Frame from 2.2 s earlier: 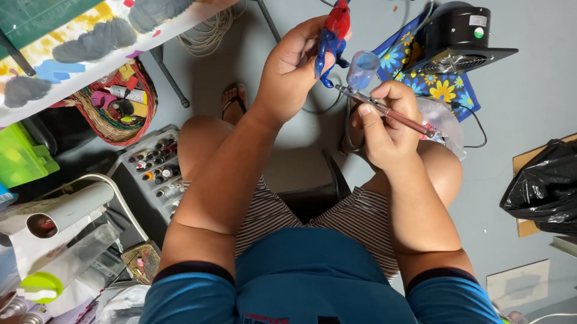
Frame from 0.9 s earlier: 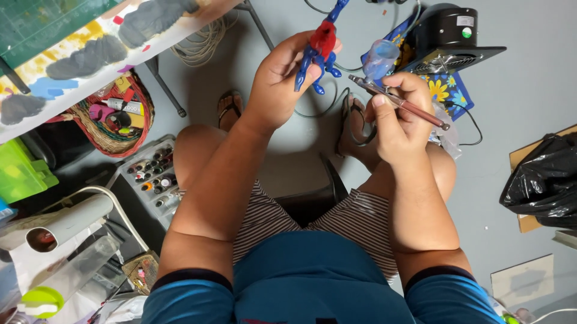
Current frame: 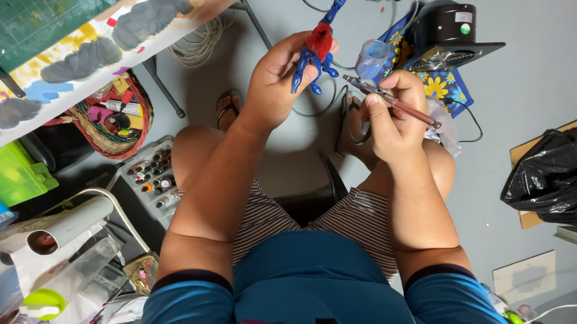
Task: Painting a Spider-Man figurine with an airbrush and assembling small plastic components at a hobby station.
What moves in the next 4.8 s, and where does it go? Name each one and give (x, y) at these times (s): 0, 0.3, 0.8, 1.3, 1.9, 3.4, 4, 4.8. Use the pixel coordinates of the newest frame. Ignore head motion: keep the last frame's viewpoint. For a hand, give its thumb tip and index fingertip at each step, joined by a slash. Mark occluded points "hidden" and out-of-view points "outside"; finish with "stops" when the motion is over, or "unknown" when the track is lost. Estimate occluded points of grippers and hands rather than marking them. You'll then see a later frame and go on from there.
red and blue Spider-Man figurine: (317, 47) (318, 47) (305, 28) (297, 36) (289, 27) (318, 43) (316, 44) (305, 47)
airbrush with red handle and blue paint cup: (386, 97) (386, 97) (417, 79) (418, 74) (416, 75) (415, 73) (414, 74) (408, 73)
left hand: (318, 68)/(322, 37) (319, 69)/(321, 37) (308, 49)/(308, 21) (305, 45)/(304, 28) (288, 39)/(298, 24) (324, 60)/(326, 42) (323, 59)/(320, 40) (310, 60)/(303, 44)
right hand: (374, 95)/(385, 89) (372, 96)/(385, 90) (407, 76)/(418, 64) (410, 72)/(422, 60) (407, 72)/(419, 60) (406, 69)/(419, 55) (404, 69)/(418, 55) (399, 69)/(412, 55)

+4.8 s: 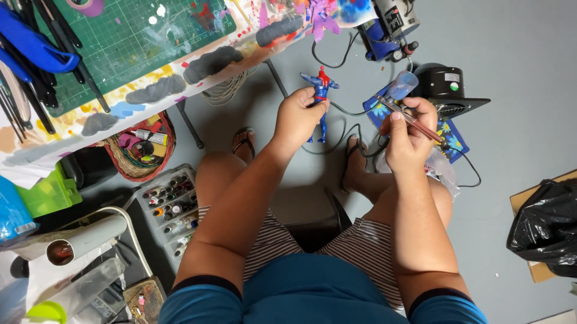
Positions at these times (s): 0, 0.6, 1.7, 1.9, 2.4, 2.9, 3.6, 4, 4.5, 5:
red and blue Spider-Man figurine: (321, 93) (327, 94) (330, 91) (326, 85) (326, 86) (328, 87) (292, 88) outside outside outside
airbrush with red handle and blue paint cup: (406, 116) (411, 117) (410, 123) (407, 121) (401, 120) (401, 121) (405, 115) (402, 113) (391, 114) (388, 112)
left hand: (325, 103)/(319, 91) (329, 97)/(341, 89) (329, 98)/(342, 91) (323, 93)/(333, 88) (324, 94)/(333, 88) (327, 95)/(335, 90) (294, 94)/(305, 85) outside outside outside
right hand: (398, 112)/(408, 103) (403, 113)/(414, 102) (397, 114)/(388, 111) (395, 113)/(387, 115) (390, 113)/(381, 117) (390, 113)/(382, 117) (395, 111)/(387, 108) (392, 111)/(384, 110) (381, 112)/(373, 110) (378, 112)/(371, 109)

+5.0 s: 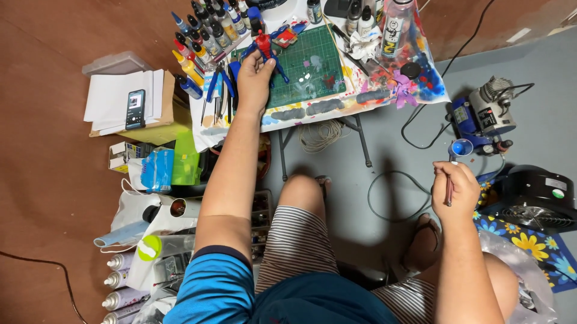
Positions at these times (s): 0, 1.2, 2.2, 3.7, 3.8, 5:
red and blue Spider-Man figurine: (264, 47) (379, 162) (371, 159) (271, 51) (271, 50) (273, 61)
airbrush with red handle and blue paint cup: (451, 171) (404, 186) (392, 194) (403, 196) stops
left hand: (272, 61)/(260, 49) (389, 169)/(388, 158) (391, 170)/(382, 152) (282, 65)/(268, 51) (282, 66)/(267, 51) (267, 73)/(250, 51)
right hand: (442, 169)/(435, 165) (385, 177)/(382, 176) (372, 178)/(369, 183) (392, 191)/(390, 195) stops

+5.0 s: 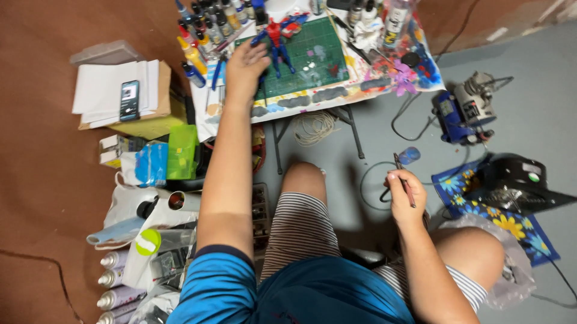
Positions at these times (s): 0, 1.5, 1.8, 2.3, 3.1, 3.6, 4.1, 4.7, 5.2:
airbrush with red handle and blue paint cup: (403, 178) outside (567, 309) (563, 299) (510, 288) (497, 271) (502, 270) (505, 274) (491, 277)
left hand: (269, 61)/(251, 39) (321, 185)/(322, 169) (329, 185)/(329, 171) (319, 184)/(320, 167) (329, 194)/(322, 189) (315, 187)/(319, 178) (316, 182)/(318, 175) stops
right hand: (392, 175)/(389, 176) outside (555, 307)/(562, 309) (561, 295)/(563, 296) (505, 293)/(506, 283) (488, 272)/(483, 272) (495, 269)/(494, 267) (501, 268)/(505, 271) (489, 273)/(496, 278)

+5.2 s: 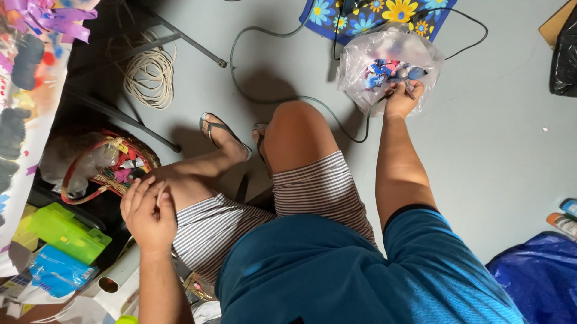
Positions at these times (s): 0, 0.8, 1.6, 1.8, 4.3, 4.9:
airbrush with red handle and blue paint cup: (407, 84) (405, 84) (392, 87) (391, 87) hidden (394, 62)
white tissue: hidden hidden hidden hidden (28, 298) (40, 289)
left hand: (166, 193)/(163, 183) (165, 192)/(163, 183) (166, 192)/(165, 183) (166, 192)/(164, 183) (62, 273)/(59, 277) (58, 268)/(72, 272)
right hand: (404, 82)/(410, 81) (403, 82)/(410, 81) (388, 86)/(394, 84) (388, 86)/(394, 84) (384, 58)/(387, 51) (387, 61)/(383, 57)

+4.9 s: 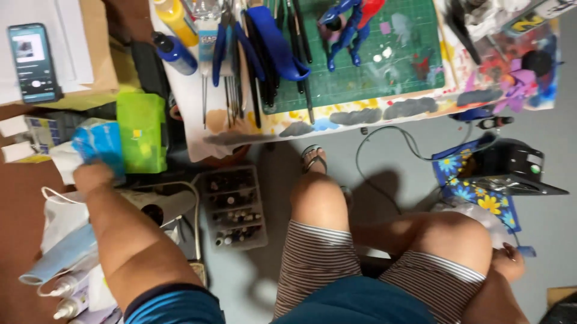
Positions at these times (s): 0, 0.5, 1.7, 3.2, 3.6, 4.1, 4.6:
airbrush with red handle and blue paint cup: (512, 252) (516, 256) (531, 245) (510, 221) (498, 221) (481, 213) (487, 218)
white tissue: (68, 162) (115, 146) outside outside outside (542, 222) (557, 237)
left hand: (96, 156)/(96, 169) (142, 148)/(141, 149) (473, 3)/outside (557, 215)/(547, 208) (520, 212)/(513, 217) (499, 195)/(502, 194) (496, 216)/(516, 206)
right hand: (506, 247)/(506, 243) (497, 238)/(495, 231) (525, 249)/(525, 239) (506, 222)/(502, 211) (504, 206)/(488, 227) (485, 205)/(470, 225) (489, 209)/(480, 222)

